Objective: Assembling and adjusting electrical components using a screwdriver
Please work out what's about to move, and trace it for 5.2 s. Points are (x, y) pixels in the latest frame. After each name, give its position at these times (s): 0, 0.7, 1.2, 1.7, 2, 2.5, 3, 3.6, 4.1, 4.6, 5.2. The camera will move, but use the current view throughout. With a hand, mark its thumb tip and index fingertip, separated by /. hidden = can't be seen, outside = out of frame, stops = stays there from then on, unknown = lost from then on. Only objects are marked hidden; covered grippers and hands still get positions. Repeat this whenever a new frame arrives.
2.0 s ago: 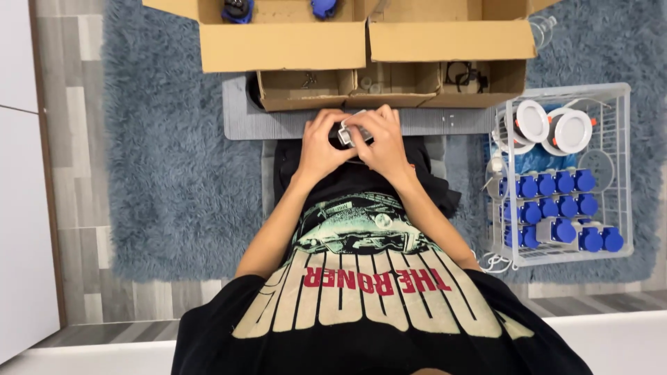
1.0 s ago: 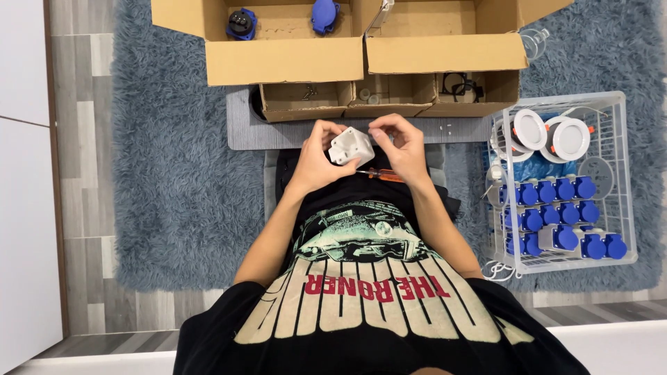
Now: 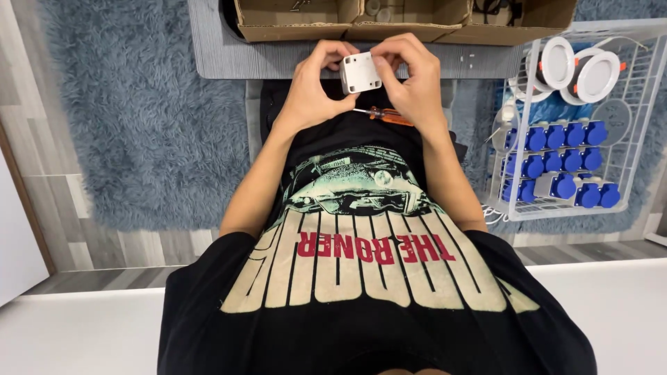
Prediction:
white plastic socket housing: (361, 73) (356, 62) stops
left hand: (357, 97)/(348, 58) (357, 88)/(346, 40) stops
right hand: (376, 62)/(372, 55) (362, 46)/(356, 43) stops

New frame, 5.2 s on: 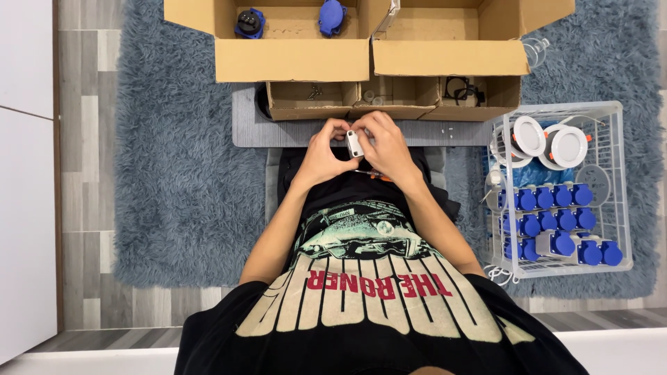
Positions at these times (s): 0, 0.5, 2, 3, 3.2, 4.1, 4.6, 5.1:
white plastic socket housing: (355, 144) (356, 144) (356, 145) (358, 122) (363, 135) stops
left hand: (358, 162)/(347, 130) (357, 163)/(346, 131) (356, 163)/(347, 131) (357, 142)/(346, 110) (362, 155)/(351, 123) stops
right hand: (359, 130)/(355, 130) (360, 131)/(355, 131) (359, 133)/(355, 132) (371, 133)/(369, 130) (376, 145)/(372, 143) stops

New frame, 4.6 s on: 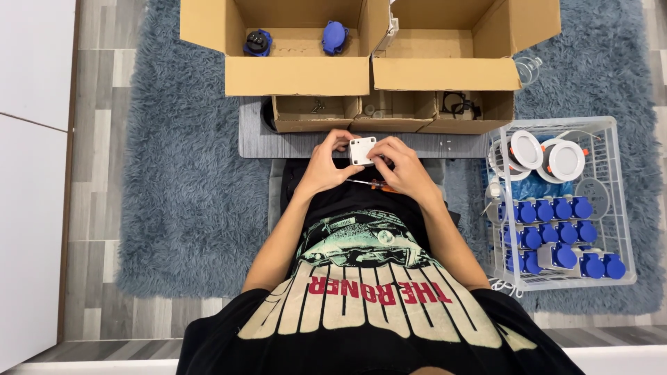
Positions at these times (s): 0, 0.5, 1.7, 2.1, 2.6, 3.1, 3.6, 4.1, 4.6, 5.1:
right hand: (375, 159)/(371, 161) (374, 159)/(371, 160) (385, 150)/(377, 141) (366, 171)/(364, 144) (371, 168)/(370, 133) (367, 173)/(369, 132) (365, 176)/(371, 131) (364, 180)/(367, 139) (365, 177)/(368, 138) (368, 167)/(370, 135)

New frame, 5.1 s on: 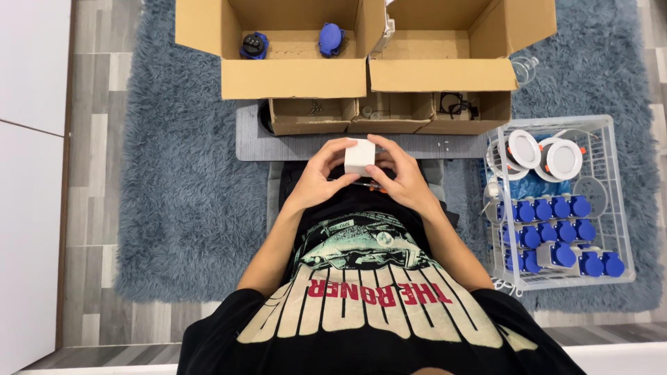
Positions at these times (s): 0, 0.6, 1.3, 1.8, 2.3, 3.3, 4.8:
right hand: (368, 169)/(369, 137) (363, 179)/(359, 153) (373, 173)/(374, 134) (370, 176)/(372, 139) (368, 178)/(371, 139) (369, 176)/(369, 146) (363, 182)/(365, 148)

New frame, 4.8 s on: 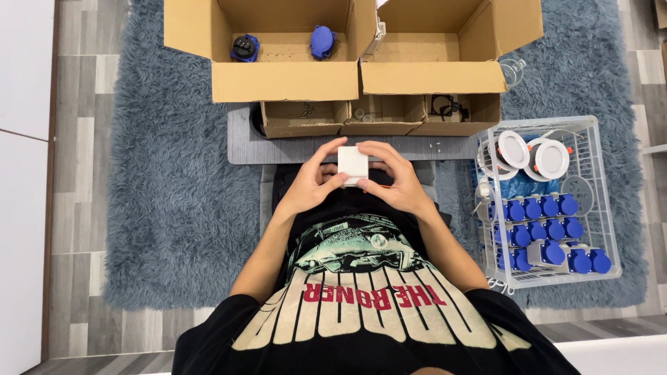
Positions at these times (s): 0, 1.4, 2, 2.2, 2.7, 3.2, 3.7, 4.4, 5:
white plastic socket housing: (352, 165) (374, 122) (399, 37) (386, 53) (376, 58) stops
white socket with blue cap: (547, 254) (547, 254) (547, 254) (547, 254) (547, 254) (547, 254) (547, 254) (539, 258) (543, 174)
left hand: (348, 178)/(345, 140) (352, 179)/(341, 134) (378, 250)/(390, 225) (372, 295)/(399, 276) (358, 305)/(398, 282) (310, 336)/(389, 320) (330, 343)/(406, 326) (327, 328)/(391, 303) (357, 209)/(363, 187)
right hand: (358, 182)/(359, 148) (380, 139)/(387, 102) (402, 26)/(414, 16) (391, 42)/(397, 33) (381, 48)/(388, 34) (542, 133)/(549, 127) (548, 231)/(575, 234) (531, 262)/(553, 250) (524, 196)/(554, 179)

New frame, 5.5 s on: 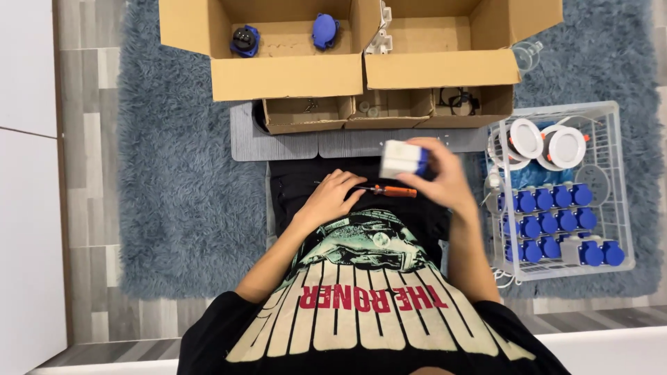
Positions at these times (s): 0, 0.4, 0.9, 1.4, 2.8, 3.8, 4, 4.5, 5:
white socket with blue cap: (405, 160) (358, 188) (355, 166) (349, 161) (347, 174) stops
left hand: (361, 193)/(363, 182) (336, 190)/(347, 182) (357, 188)/(352, 159) (352, 168)/(348, 143) (352, 158)/(348, 148) (341, 162)/(349, 151) (343, 161)/(343, 151) (350, 160)/(339, 151) (350, 160)/(350, 151)
right hand: (396, 179)/(407, 146) (356, 206)/(356, 177) (354, 186)/(359, 160) (378, 164)/(380, 152) (340, 171)/(350, 142) stops

